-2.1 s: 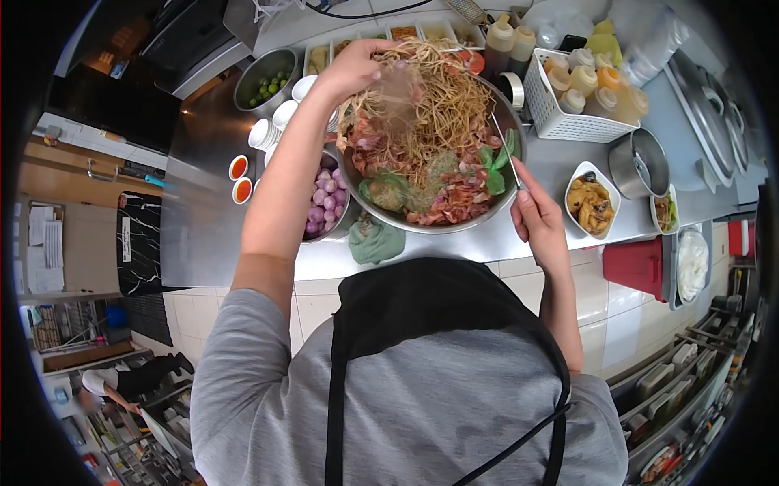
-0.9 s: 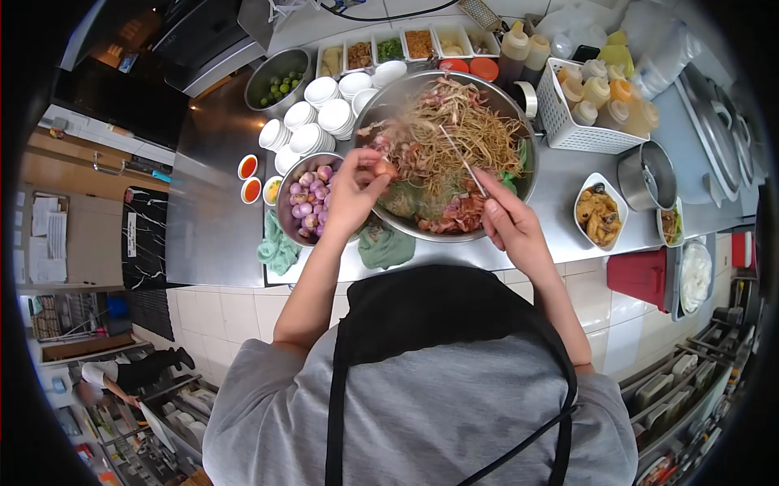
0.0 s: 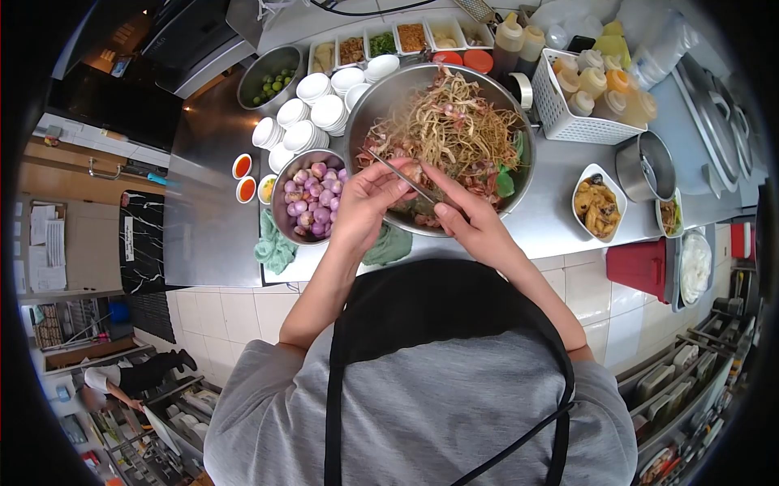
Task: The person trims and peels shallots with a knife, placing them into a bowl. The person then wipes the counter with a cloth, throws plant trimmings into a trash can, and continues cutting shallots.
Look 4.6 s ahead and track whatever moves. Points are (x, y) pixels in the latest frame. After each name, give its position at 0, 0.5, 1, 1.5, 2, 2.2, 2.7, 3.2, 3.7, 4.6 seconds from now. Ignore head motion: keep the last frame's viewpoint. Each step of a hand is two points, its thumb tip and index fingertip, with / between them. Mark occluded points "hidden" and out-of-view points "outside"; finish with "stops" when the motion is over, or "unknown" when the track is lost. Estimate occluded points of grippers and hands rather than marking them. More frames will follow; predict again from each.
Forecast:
small kitchen knife: (408, 180) (411, 181) (431, 174) (422, 177) (417, 168) (452, 167) (457, 172) (416, 178) (416, 177) (439, 162)
shallot: (409, 173) (414, 175) (415, 183) (419, 188) (419, 183) (421, 187) (418, 181) (419, 177) (421, 180) (427, 175)
left hand: (405, 182)/(408, 162) (406, 186)/(410, 164) (406, 184)/(416, 169) (411, 186)/(419, 170) (426, 196)/(423, 167) (421, 199)/(421, 168) (412, 191)/(417, 162) (414, 192)/(410, 158) (419, 193)/(412, 169) (414, 169)/(422, 154)
right hand: (439, 212)/(429, 172) (443, 214)/(433, 173) (456, 207)/(438, 179) (448, 208)/(438, 173) (443, 204)/(440, 189) (460, 191)/(456, 177) (469, 193)/(462, 161) (446, 218)/(435, 176) (440, 215)/(435, 178) (458, 194)/(443, 171)

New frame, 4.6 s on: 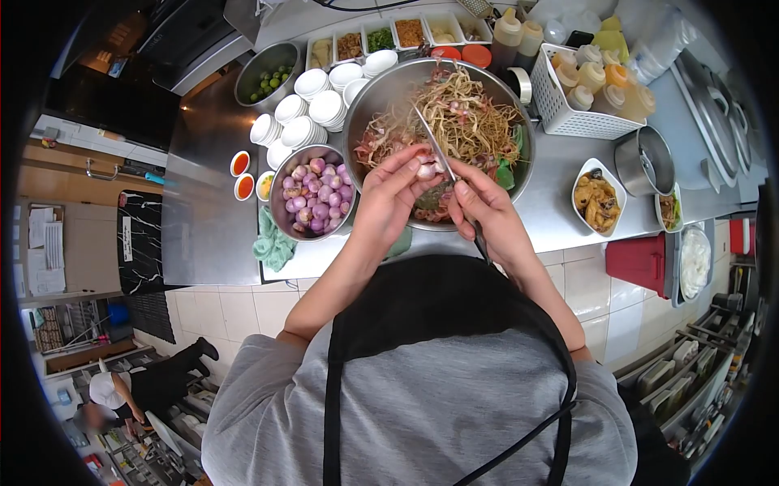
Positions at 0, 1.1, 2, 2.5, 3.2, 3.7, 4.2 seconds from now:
small kitchen knife: (439, 154) (438, 162) (433, 168) (465, 141) (439, 167) (426, 181) (426, 173)
left hand: (414, 162)/(422, 147) (415, 167)/(432, 159) (410, 172)/(430, 157) (404, 176)/(427, 161) (408, 181)/(418, 157) (420, 190)/(418, 160) (420, 185)/(418, 161)
right hand: (459, 186)/(444, 164) (462, 192)/(447, 169) (461, 198)/(450, 164) (481, 182)/(470, 156) (464, 202)/(457, 164) (453, 214)/(439, 172) (456, 211)/(440, 173)

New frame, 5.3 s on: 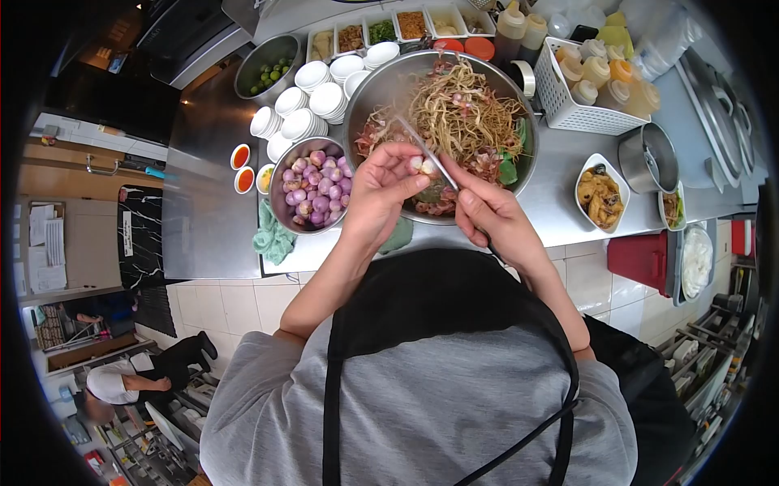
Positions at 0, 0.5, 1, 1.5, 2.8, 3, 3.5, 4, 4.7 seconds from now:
small kitchen knife: (433, 160) (440, 155) (439, 155) (443, 154) (424, 160) (438, 152) (422, 159) (462, 154) (419, 172)
right hand: (464, 193)/(443, 165) (465, 193)/(446, 165) (463, 192)/(444, 163) (468, 186)/(446, 164) (458, 201)/(439, 164) (467, 191)/(451, 161) (454, 198)/(439, 160) (478, 181)/(462, 155) (451, 206)/(435, 165)

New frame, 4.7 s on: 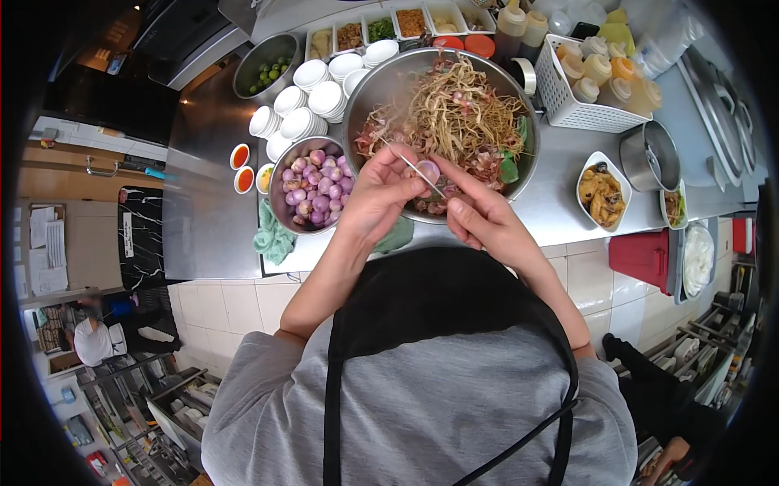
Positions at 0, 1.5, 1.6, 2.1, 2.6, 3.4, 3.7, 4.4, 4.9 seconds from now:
small kitchen knife: (419, 173) (436, 155) (437, 155) (438, 156) (434, 152) (452, 156) (432, 156) stops
left hand: (417, 181)/(417, 158) (413, 164)/(423, 149) (411, 166)/(421, 147) (418, 172)/(426, 149) (422, 173)/(427, 150) (420, 169)/(426, 144) stops
right hand: (452, 207)/(435, 165) (461, 191)/(448, 159) (461, 196)/(446, 163) (462, 198)/(447, 167) (463, 194)/(445, 165) (470, 188)/(456, 157) (462, 188)/(446, 158) stops

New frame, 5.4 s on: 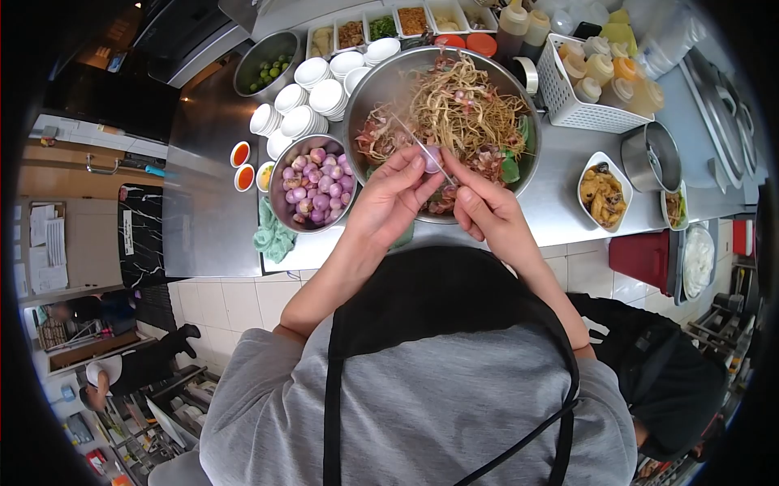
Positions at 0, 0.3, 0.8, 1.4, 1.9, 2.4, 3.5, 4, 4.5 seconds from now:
small kitchen knife: (430, 156) (438, 153) (442, 153) (467, 130) (469, 149) (432, 166) (463, 148) (468, 145) (450, 151)
left hand: (414, 160)/(423, 149) (416, 163)/(426, 148) (421, 162)/(432, 141) (422, 167)/(430, 143) (421, 169)/(429, 146) (429, 172)/(429, 144) (407, 163)/(419, 140) (288, 171)/(292, 155) (412, 163)/(424, 147)
right hand: (460, 195)/(445, 159) (467, 188)/(447, 160) (470, 187)/(455, 155) (487, 173)/(475, 146) (483, 180)/(472, 151) (465, 195)/(452, 158) (483, 184)/(469, 154) (488, 182)/(477, 156) (478, 189)/(471, 154)

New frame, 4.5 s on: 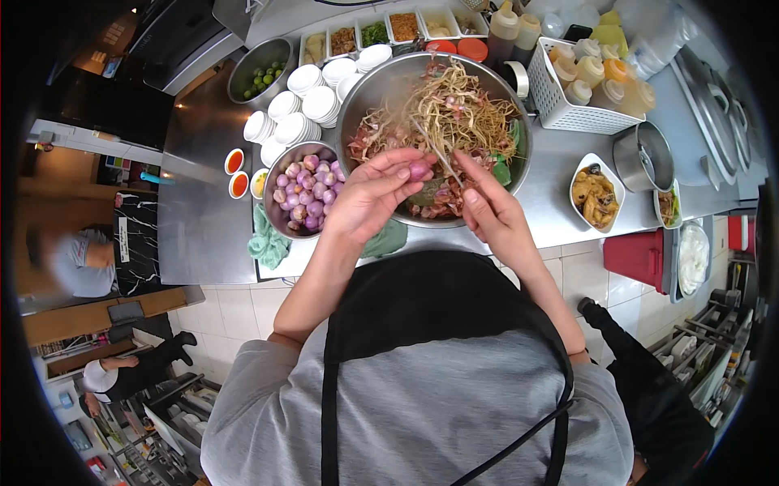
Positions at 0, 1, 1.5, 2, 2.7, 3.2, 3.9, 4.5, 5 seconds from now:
small kitchen knife: (441, 157) (427, 162) (417, 168) (416, 167) (419, 169) (425, 165) (434, 164) stops
left hand: (403, 169)/(415, 153) (407, 171)/(417, 152) (412, 172)/(417, 156) (414, 174)/(415, 162) (419, 180)/(416, 162) (426, 184)/(423, 165) (426, 188)/(425, 166) (412, 175)/(419, 154) (417, 179)/(425, 162)
right hand: (469, 194)/(461, 159) (462, 198)/(449, 161) (451, 209)/(437, 172) (452, 212)/(434, 174) (453, 211)/(435, 175) (455, 210)/(439, 178) (463, 203)/(443, 177) (460, 202)/(442, 171) (460, 197)/(443, 170)

